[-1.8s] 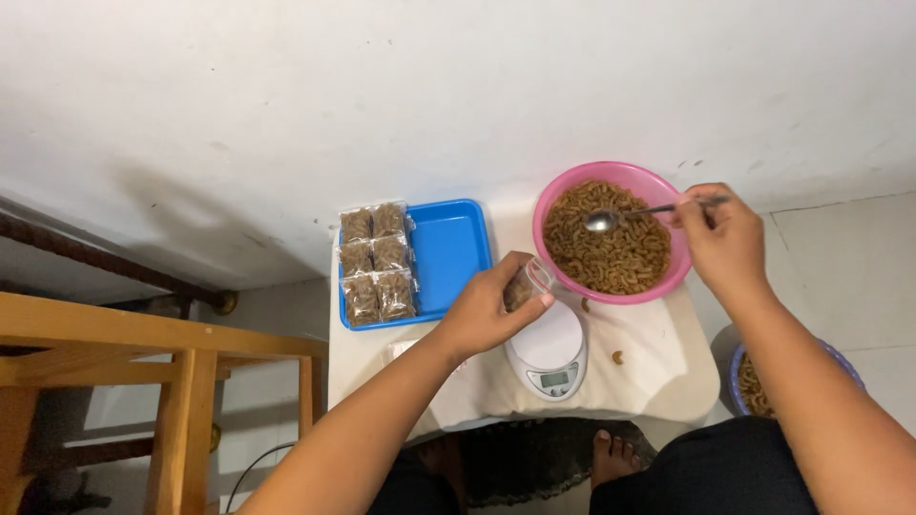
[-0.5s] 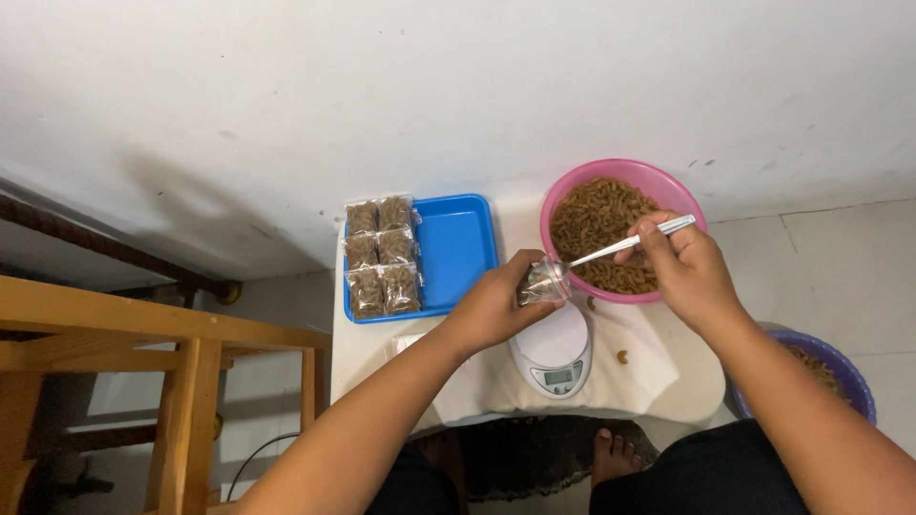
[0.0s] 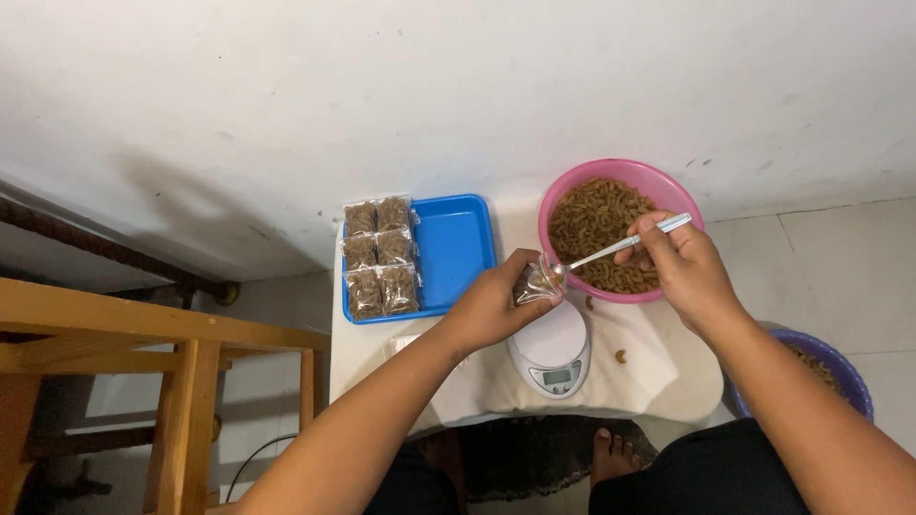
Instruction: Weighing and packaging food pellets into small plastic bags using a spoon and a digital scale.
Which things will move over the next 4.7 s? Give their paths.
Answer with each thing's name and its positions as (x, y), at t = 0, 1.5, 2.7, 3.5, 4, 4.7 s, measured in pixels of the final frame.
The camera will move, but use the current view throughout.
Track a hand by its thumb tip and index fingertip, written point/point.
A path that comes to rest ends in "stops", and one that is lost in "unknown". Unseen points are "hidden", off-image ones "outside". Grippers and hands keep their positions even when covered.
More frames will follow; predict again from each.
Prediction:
metal spoon: (620, 245) (601, 248) stops
small clear zip bag: (540, 282) (544, 289) (547, 330) (547, 331) (547, 331) (546, 291)
left hand: (556, 304)/(545, 266) (536, 270)/(539, 271) (523, 301)/(530, 280) (513, 294)/(510, 271) (524, 314)/(528, 284) (539, 278)/(546, 251)
right hand: (646, 223)/(631, 233) (585, 284)/(585, 252) (568, 305)/(558, 289) (578, 286)/(570, 268) (575, 290)/(567, 272) (558, 299)/(558, 265)

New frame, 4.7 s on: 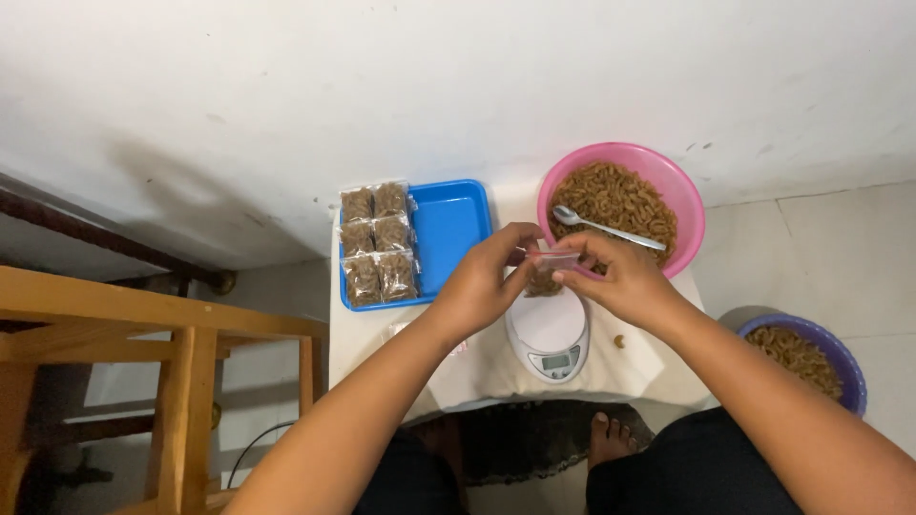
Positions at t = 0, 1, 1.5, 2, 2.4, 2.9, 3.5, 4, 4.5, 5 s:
small clear zip bag: (544, 275) (557, 275) (560, 283) (556, 283) (557, 282) (552, 270) (566, 261) (557, 264) stops
left hand: (537, 261)/(544, 234) (553, 261)/(558, 245) (562, 269)/(563, 248) (557, 260)/(558, 253) (556, 263)/(562, 256) (575, 309)/(560, 254) (575, 295)/(564, 274) (579, 302)/(574, 275) (578, 298)/(577, 282) (578, 291)/(577, 283)
right hand: (556, 283)/(556, 249) (570, 267)/(569, 239) (569, 257)/(563, 248) (563, 263)/(559, 253) (566, 258)/(560, 255) (577, 251)/(570, 242) (567, 282)/(570, 218) (563, 270)/(564, 221) (564, 272)/(564, 222) (580, 248)/(571, 217)

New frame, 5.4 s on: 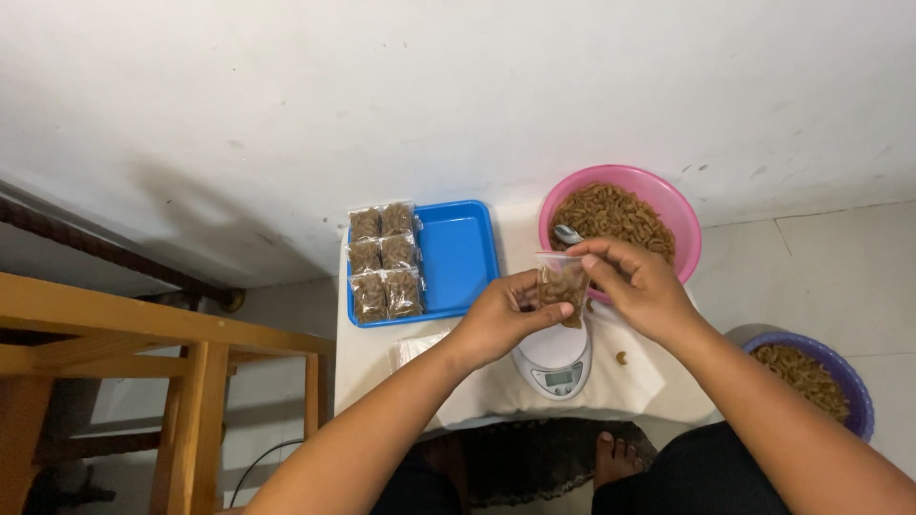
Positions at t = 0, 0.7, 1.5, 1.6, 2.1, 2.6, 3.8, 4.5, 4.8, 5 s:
small clear zip bag: (561, 289) (554, 302) (553, 295) (553, 295) (552, 295) (554, 294) (547, 296) (548, 296) (530, 284) (505, 276)
left hand: (582, 311)/(579, 295) (544, 269)/(553, 274) (535, 268)/(544, 279) (533, 266)/(544, 280) (534, 266)/(545, 278) (565, 294)/(549, 285) (563, 300)/(549, 288) (536, 270)/(550, 289) (512, 257)/(532, 274) (495, 248)/(515, 262)
right hand: (587, 257)/(572, 248) (573, 274)/(570, 273) (576, 268)/(568, 280) (577, 269)/(569, 281) (576, 271)/(570, 281) (573, 269)/(566, 278) (573, 270)/(566, 282) (571, 263)/(565, 277) (554, 275)/(546, 246) (534, 267)/(529, 247)

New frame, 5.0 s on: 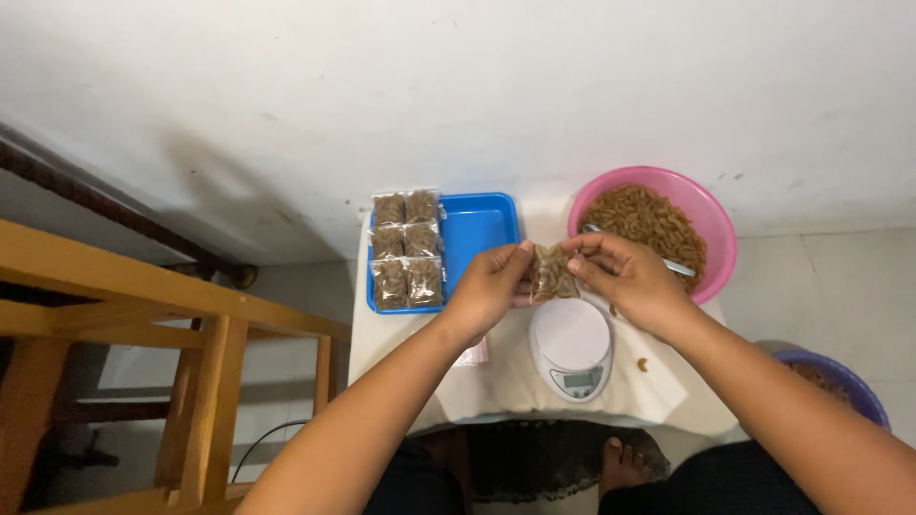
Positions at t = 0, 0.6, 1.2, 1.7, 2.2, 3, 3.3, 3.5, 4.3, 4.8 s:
small clear zip bag: (552, 273) (476, 219) (468, 224) (459, 225) stops
small clear zip bag: hidden hidden hidden hidden hidden hidden hidden hidden (453, 342) (475, 336)
left hand: (531, 243)/(548, 260) (393, 191)/(398, 177) (387, 193)/(393, 172) (390, 191)/(396, 170) (396, 191)/(403, 169) (395, 191)/(400, 169) (400, 199)/(402, 179) (443, 255)/(438, 225) (424, 370)/(432, 316) (461, 356)/(493, 290)
right hand: (570, 266)/(565, 245) (479, 215)/(477, 203) (473, 219)/(473, 211) (460, 237)/(456, 217) (455, 239)/(450, 224) (440, 232)/(438, 221) (458, 232)/(453, 221) (505, 239)/(495, 224) (618, 303)/(607, 271) (583, 322)/(577, 285)

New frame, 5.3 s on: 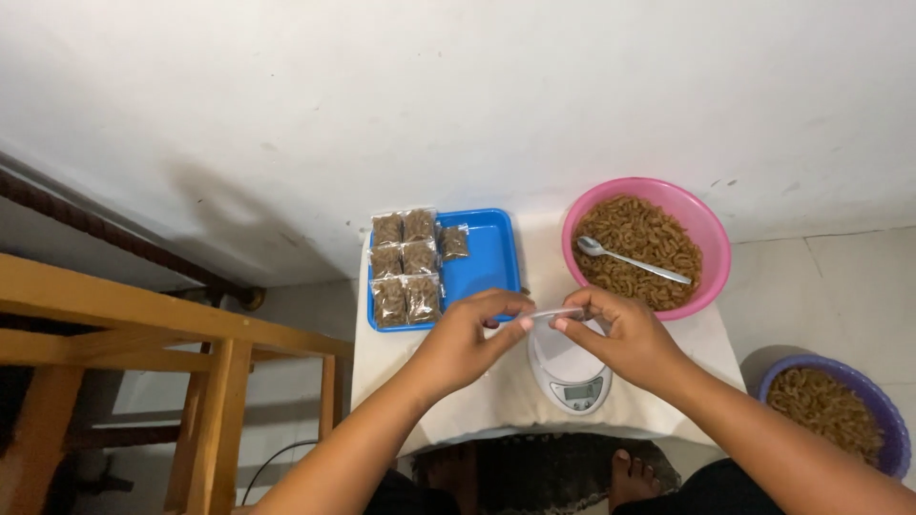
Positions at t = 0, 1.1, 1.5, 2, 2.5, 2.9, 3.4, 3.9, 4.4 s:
small clear zip bag: (554, 316) (553, 297) (557, 310) (570, 308) (562, 302) (559, 296) (563, 304) (551, 282) (542, 275)
left hand: (531, 325)/(535, 309) (568, 314)/(562, 323) (560, 322)/(554, 335) (579, 345)/(573, 275) (576, 328)/(568, 275) (556, 324)/(558, 267) (581, 331)/(577, 277) (562, 302)/(554, 261) (554, 293)/(542, 258)
right hand: (561, 326)/(559, 316) (571, 329)/(580, 322) (573, 317)/(582, 324) (584, 314)/(585, 323) (576, 318)/(567, 310) (580, 325)/(575, 308) (569, 336)/(571, 314) (652, 260)/(650, 245) (666, 276)/(666, 271)

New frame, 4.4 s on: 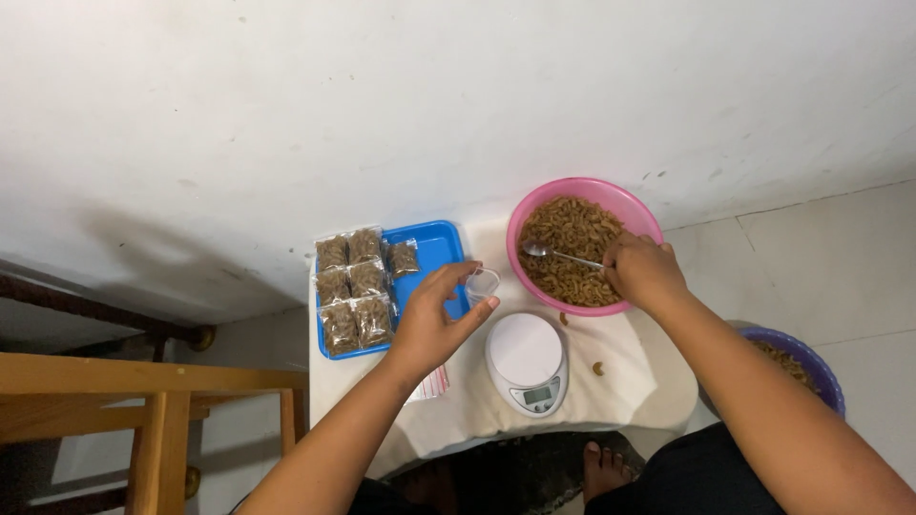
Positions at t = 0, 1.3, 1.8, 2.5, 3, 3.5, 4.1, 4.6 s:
metal spoon: (581, 260) (607, 236) (593, 238) (581, 241) (581, 231) (594, 236) (605, 230) (574, 247)
right hand: (608, 270)/(609, 264) (631, 228)/(623, 230) (618, 230)/(612, 233) (615, 226)/(602, 230) (614, 227)/(604, 223) (614, 229)/(605, 231) (636, 221)/(625, 223) (612, 228)/(596, 235)

